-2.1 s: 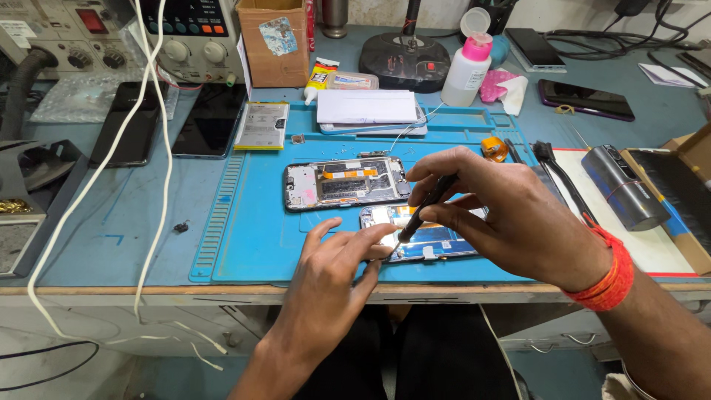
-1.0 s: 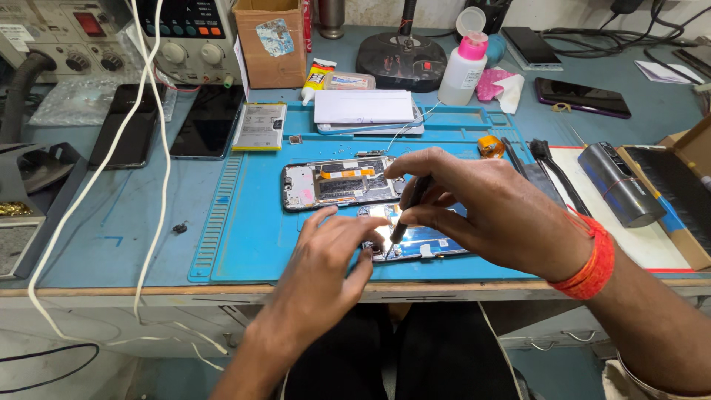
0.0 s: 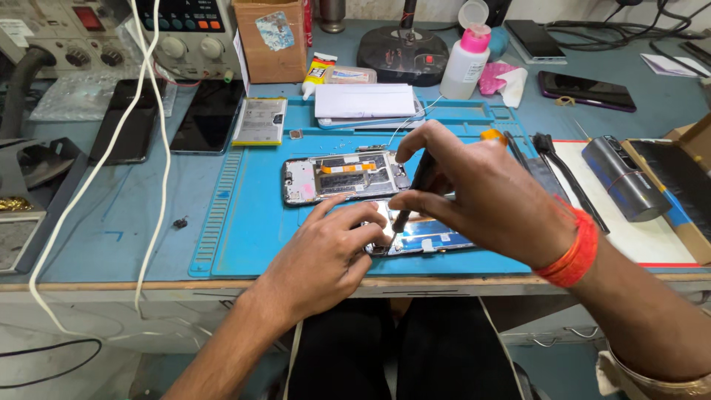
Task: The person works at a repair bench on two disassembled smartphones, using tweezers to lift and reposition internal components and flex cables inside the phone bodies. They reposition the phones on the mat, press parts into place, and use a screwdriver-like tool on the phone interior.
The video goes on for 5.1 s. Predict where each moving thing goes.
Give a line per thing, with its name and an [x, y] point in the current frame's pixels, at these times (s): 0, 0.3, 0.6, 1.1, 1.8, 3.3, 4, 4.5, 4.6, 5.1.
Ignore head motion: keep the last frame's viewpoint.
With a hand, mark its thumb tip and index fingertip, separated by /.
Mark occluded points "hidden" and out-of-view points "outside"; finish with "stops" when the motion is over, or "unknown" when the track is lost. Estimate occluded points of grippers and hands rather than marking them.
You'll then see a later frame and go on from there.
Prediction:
black precision screwdriver: [412, 196] [408, 197] [409, 199] [407, 200] [412, 198] [405, 203] [504, 145] [547, 155] [547, 166] [529, 183]
left hand: [366, 255]/[381, 245] [366, 255]/[383, 240] [365, 248]/[387, 234] [360, 240]/[377, 201] [361, 242]/[369, 204] [360, 244]/[368, 215] [361, 242]/[380, 211] [366, 244]/[378, 215] [381, 254]/[379, 213] [391, 267]/[381, 211]
right hand: [399, 205]/[396, 162] [401, 209]/[398, 167] [406, 206]/[401, 162] [398, 212]/[396, 165] [400, 208]/[402, 172] [395, 217]/[391, 177] [490, 153]/[531, 76] [554, 155]/[561, 146] [553, 172]/[553, 164] [516, 194]/[518, 175]

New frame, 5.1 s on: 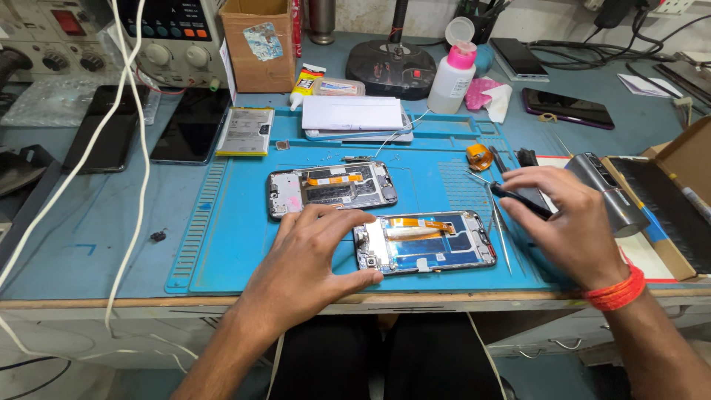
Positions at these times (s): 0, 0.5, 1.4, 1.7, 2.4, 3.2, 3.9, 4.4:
left hand: [377, 281]/[369, 224] [371, 279]/[359, 235] [371, 277]/[359, 237] [370, 278]/[359, 237] [370, 278]/[360, 231] [372, 278]/[359, 230] [370, 274]/[361, 234] [393, 248]/[390, 228]
right hand: [502, 208]/[504, 189] [407, 239]/[396, 227] [411, 246]/[386, 235] [412, 252]/[385, 238] [403, 248]/[383, 240] [406, 241]/[380, 234] [464, 228]/[435, 208] [475, 242]/[447, 236]

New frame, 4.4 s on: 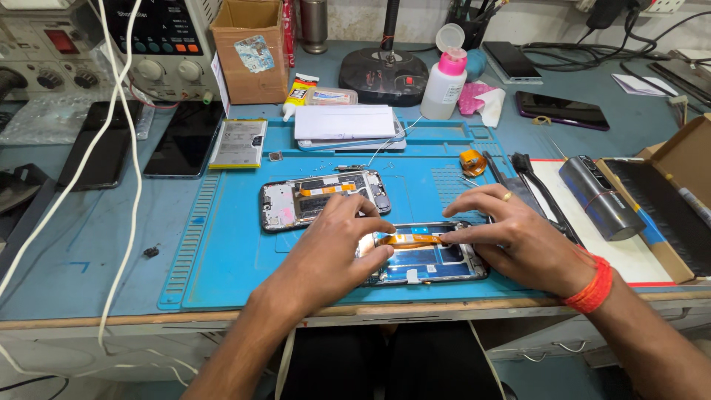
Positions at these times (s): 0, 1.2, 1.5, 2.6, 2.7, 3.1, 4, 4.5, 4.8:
left hand: [389, 256]/[386, 235] [380, 236]/[378, 225] [377, 234]/[371, 223] [374, 233]/[374, 215] [375, 233]/[375, 217] [374, 233]/[376, 217] [364, 223]/[371, 210] [344, 204]/[354, 195] [342, 214]/[332, 182]
right hand: [472, 247]/[444, 241] [420, 256]/[386, 249] [413, 255]/[388, 249] [467, 241]/[442, 233] [469, 246]/[445, 237] [448, 257]/[418, 243] [424, 271]/[404, 223] [461, 287]/[434, 223] [459, 287]/[437, 227]

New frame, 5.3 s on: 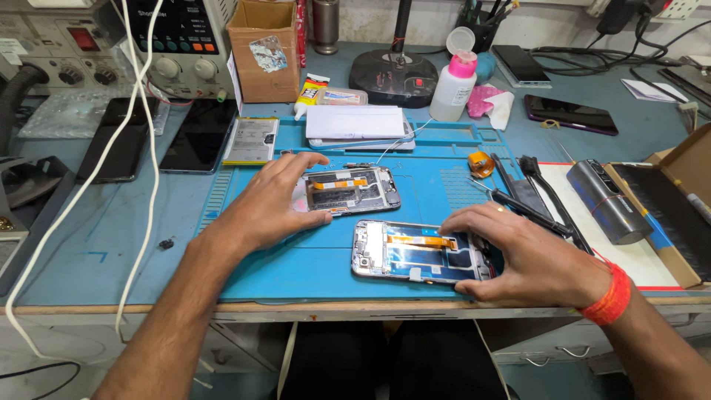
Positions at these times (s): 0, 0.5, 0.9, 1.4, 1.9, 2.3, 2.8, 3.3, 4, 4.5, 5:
opened phone with blue interior: [423, 252] [416, 264] [409, 269] [419, 271] stops
metal tweezers: [496, 220] [496, 220] [496, 220] [496, 220] [496, 220] [496, 220] [496, 220] [496, 220] [496, 220] [506, 215] [497, 181]
left hand: [328, 224]/[322, 166] [328, 222]/[323, 179] [326, 221]/[323, 183] [328, 215]/[325, 182] [328, 213]/[324, 183] [328, 214]/[326, 184] [329, 216]/[327, 184] [327, 215]/[325, 185] stops
right hand: [462, 292]/[442, 232] [441, 320]/[439, 255] [425, 322]/[434, 262] [469, 308]/[460, 288] [445, 281]/[428, 267] [425, 268]/[411, 254] [414, 263]/[402, 246] [412, 264]/[401, 242] [502, 211]/[516, 209] [503, 182]/[507, 188] [495, 187]/[501, 172]

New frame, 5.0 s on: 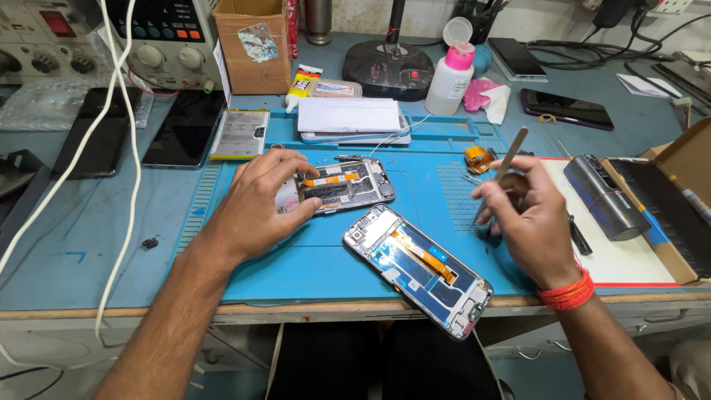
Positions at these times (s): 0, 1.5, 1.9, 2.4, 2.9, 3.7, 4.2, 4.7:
opened phone with blue interior: [417, 270] [417, 270] [417, 270] [411, 269] [446, 284] [441, 225] stops
metal tweezers: [499, 178] [497, 180] [509, 177] [507, 175] [573, 161] [562, 161] [551, 162] [528, 166]
left hand: [316, 208]/[313, 179] [307, 224]/[300, 151] [311, 216]/[303, 153] [410, 328]/[421, 297] [462, 346]/[466, 338] [407, 269]/[427, 251] [407, 271]/[429, 243] [423, 281]/[421, 249]
right hand: [491, 183]/[497, 167] [479, 191]/[472, 184] [485, 186]/[476, 181] [480, 184]/[474, 179] [529, 164]/[524, 160] [515, 166]/[512, 162] [506, 168]/[502, 163] [489, 172]/[484, 168]

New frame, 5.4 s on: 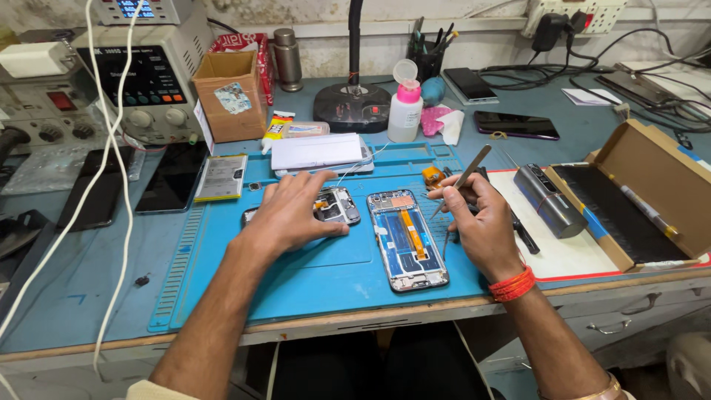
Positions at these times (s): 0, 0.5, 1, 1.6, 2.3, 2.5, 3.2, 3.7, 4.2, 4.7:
metal tweezers: [462, 179] [461, 179] [461, 182] [467, 181] [491, 180] [475, 180] [406, 193] stops
left hand: [346, 236]/[331, 174] [325, 246]/[310, 185] [324, 251]/[323, 173] [343, 240]/[338, 189] [347, 235]/[340, 187] [348, 237]/[343, 187] [350, 238]/[343, 186] [350, 240]/[345, 188] [350, 241]/[353, 192] [349, 241]/[360, 209]
right hand: [448, 189]/[444, 187] [445, 190]/[442, 187] [447, 190]/[444, 187] [451, 190]/[445, 183] [467, 184]/[469, 173] [459, 188]/[465, 174] [391, 201]/[401, 192] [392, 196]/[401, 189] [401, 185]/[407, 176] [398, 189]/[402, 179]

